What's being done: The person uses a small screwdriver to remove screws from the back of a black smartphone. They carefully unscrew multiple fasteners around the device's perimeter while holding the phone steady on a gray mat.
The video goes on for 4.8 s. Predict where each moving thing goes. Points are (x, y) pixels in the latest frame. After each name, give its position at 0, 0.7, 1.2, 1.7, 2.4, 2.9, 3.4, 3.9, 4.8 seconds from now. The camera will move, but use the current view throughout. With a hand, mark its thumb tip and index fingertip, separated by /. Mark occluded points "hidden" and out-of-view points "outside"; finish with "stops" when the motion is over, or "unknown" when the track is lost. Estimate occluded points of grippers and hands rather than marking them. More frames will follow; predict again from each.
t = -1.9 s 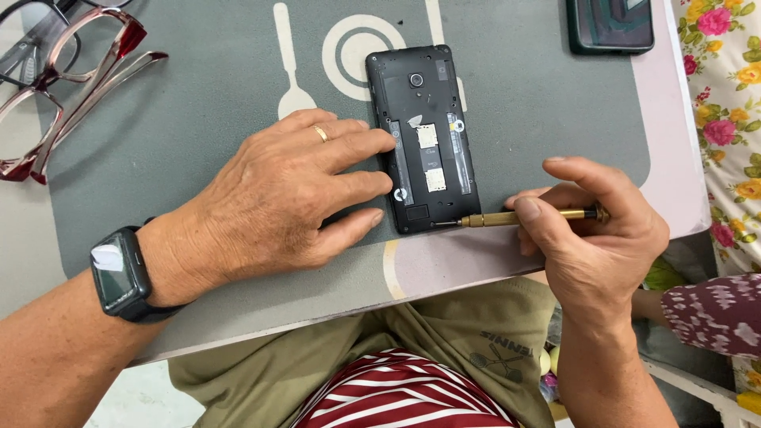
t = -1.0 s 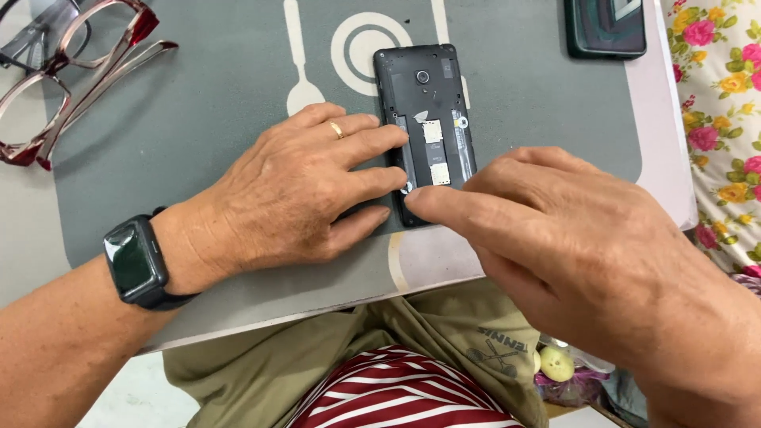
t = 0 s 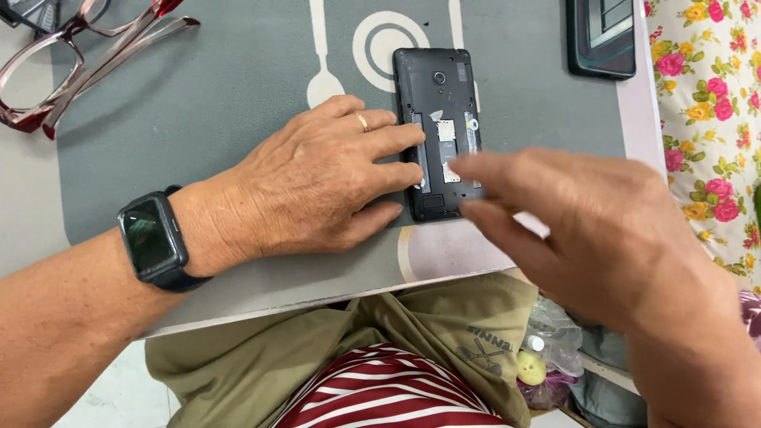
left hand: (397, 201)/(397, 182) (400, 230)/(442, 170) (402, 224)/(415, 182) (400, 223)/(409, 184) (401, 222)/(415, 182) (400, 221)/(407, 185) (400, 223)/(408, 185) (398, 224)/(419, 180) (398, 225)/(413, 183)
right hand: (472, 206)/(462, 168) (467, 195)/(459, 164) (485, 212)/(443, 204) (463, 197)/(457, 162) (464, 190)/(462, 172) (481, 220)/(435, 205) (467, 214)/(437, 205) (493, 213)/(441, 193) (476, 184)/(461, 181)

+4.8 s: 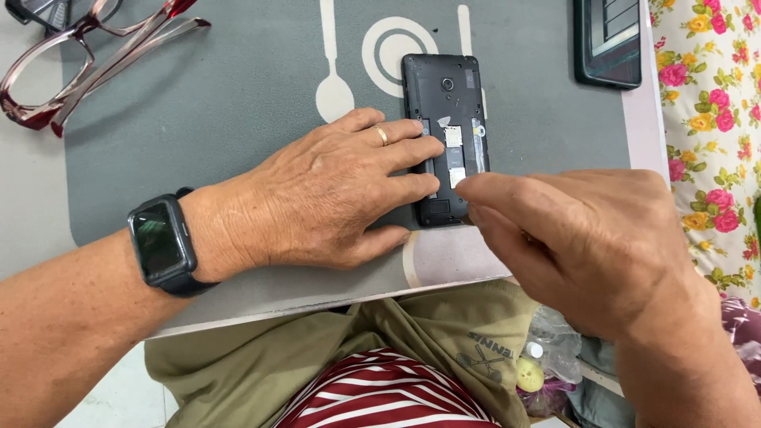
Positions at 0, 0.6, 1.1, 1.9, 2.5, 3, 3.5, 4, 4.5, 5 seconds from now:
small brass screwdriver: hidden (479, 220) (482, 222) (494, 216) (494, 214) (484, 217) (474, 221) (475, 223) (478, 221) (471, 219)
right hand: (486, 194)/(470, 190) (511, 204)/(464, 186) (503, 215)/(454, 192) (468, 211)/(463, 183) (476, 212)/(470, 185) (494, 241)/(461, 223) (492, 213)/(468, 208) (495, 222)/(467, 210) (494, 219)/(467, 204) (475, 225)/(460, 194)

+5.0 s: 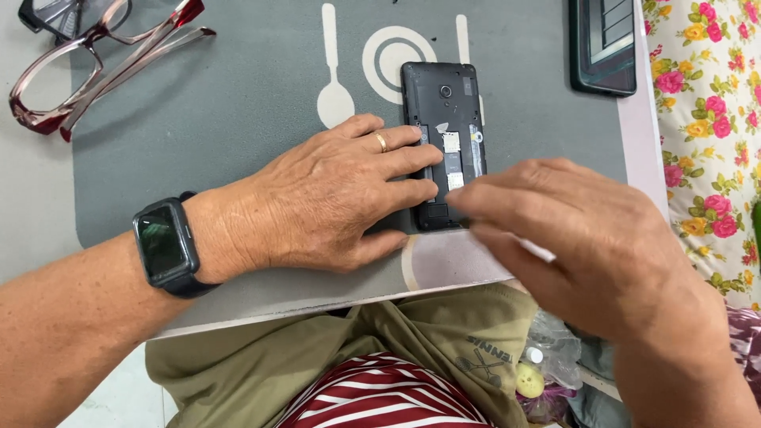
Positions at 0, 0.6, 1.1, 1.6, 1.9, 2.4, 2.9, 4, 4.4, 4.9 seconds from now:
small brass screwdriver: (467, 222) (493, 220) (496, 220) (499, 220) (503, 216) (515, 219) (502, 222) (467, 225) (470, 225) (481, 227)
left hand: (403, 235)/(424, 194) (404, 235)/(416, 196) (402, 233)/(414, 197) (404, 237)/(420, 194) (404, 237)/(422, 192) (404, 234)/(416, 196) (404, 238)/(425, 193) (403, 237)/(417, 196) (403, 237)/(423, 196) (402, 258)/(436, 197)
right hand: (471, 228)/(456, 199) (485, 218)/(473, 198) (487, 234)/(460, 208) (486, 213)/(468, 180) (481, 214)/(469, 169) (473, 210)/(475, 172) (512, 214)/(473, 179) (491, 198)/(476, 209) (501, 192)/(474, 199) (504, 218)/(459, 199)

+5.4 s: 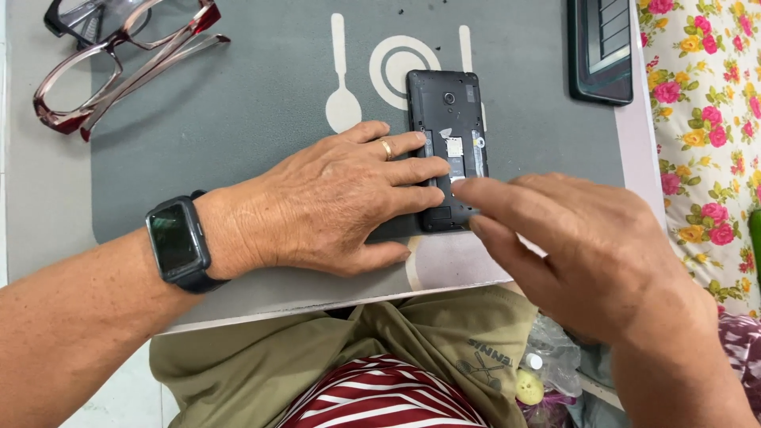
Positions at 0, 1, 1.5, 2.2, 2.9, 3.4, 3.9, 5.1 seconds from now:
left hand: (408, 251)/(432, 202) (409, 250)/(425, 202) (409, 243)/(421, 202) (408, 248)/(429, 198) (415, 244)/(408, 209) (408, 195)/(333, 206) (428, 255)/(406, 205) (410, 231)/(410, 187)
right hand: (481, 219)/(466, 190) (473, 222)/(455, 188) (490, 214)/(484, 199) (505, 203)/(486, 201) (502, 199)/(484, 202) (515, 201)/(479, 190) (522, 216)/(471, 201) (510, 194)/(476, 190)

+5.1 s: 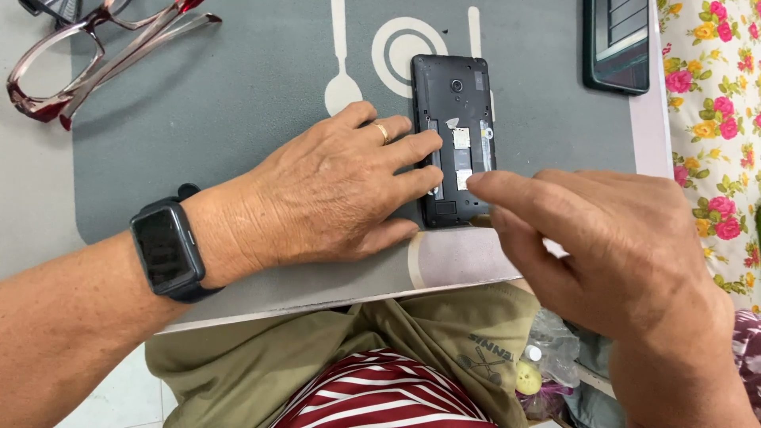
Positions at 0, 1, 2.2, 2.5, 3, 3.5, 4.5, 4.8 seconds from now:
small brass screwdriver: (484, 220) (486, 220) (479, 221) (477, 222) (487, 221) (486, 223) (483, 224) (505, 222)
right hand: (520, 191)/(484, 187) (525, 186)/(484, 177) (504, 222)/(471, 205) (498, 217)/(472, 196) (497, 211)/(534, 233) (523, 203)/(472, 196) (525, 205)/(473, 190) (494, 208)/(486, 184)

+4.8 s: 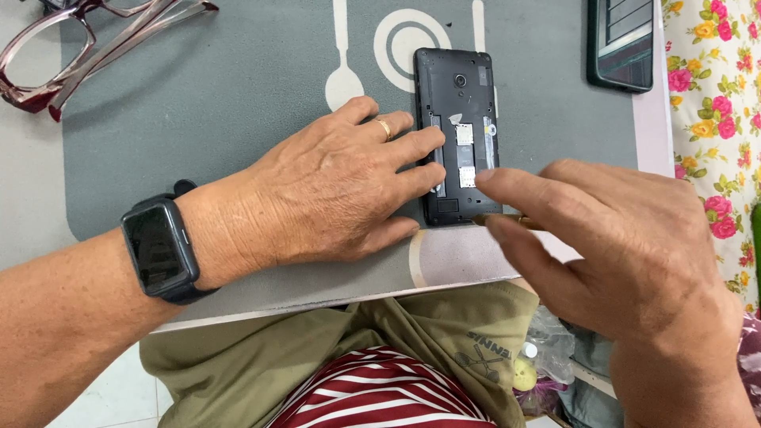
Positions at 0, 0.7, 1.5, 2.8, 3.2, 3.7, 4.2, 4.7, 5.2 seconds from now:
small brass screwdriver: (511, 220) (520, 215) (531, 209) (518, 204) (512, 217) (517, 190) (521, 199) (505, 215) (511, 229)
left hand: (412, 226)/(417, 177) (410, 227)/(414, 178) (435, 284)/(442, 172) (397, 264)/(430, 187) (397, 267)/(432, 192) (400, 269)/(430, 193) stops
right hand: (500, 205)/(493, 180) (506, 226)/(467, 206) (521, 209)/(491, 188) (529, 207)/(486, 166) (543, 213)/(472, 191) (496, 200)/(487, 164) (503, 211)/(486, 168) (534, 204)/(471, 168) (539, 226)/(468, 187)

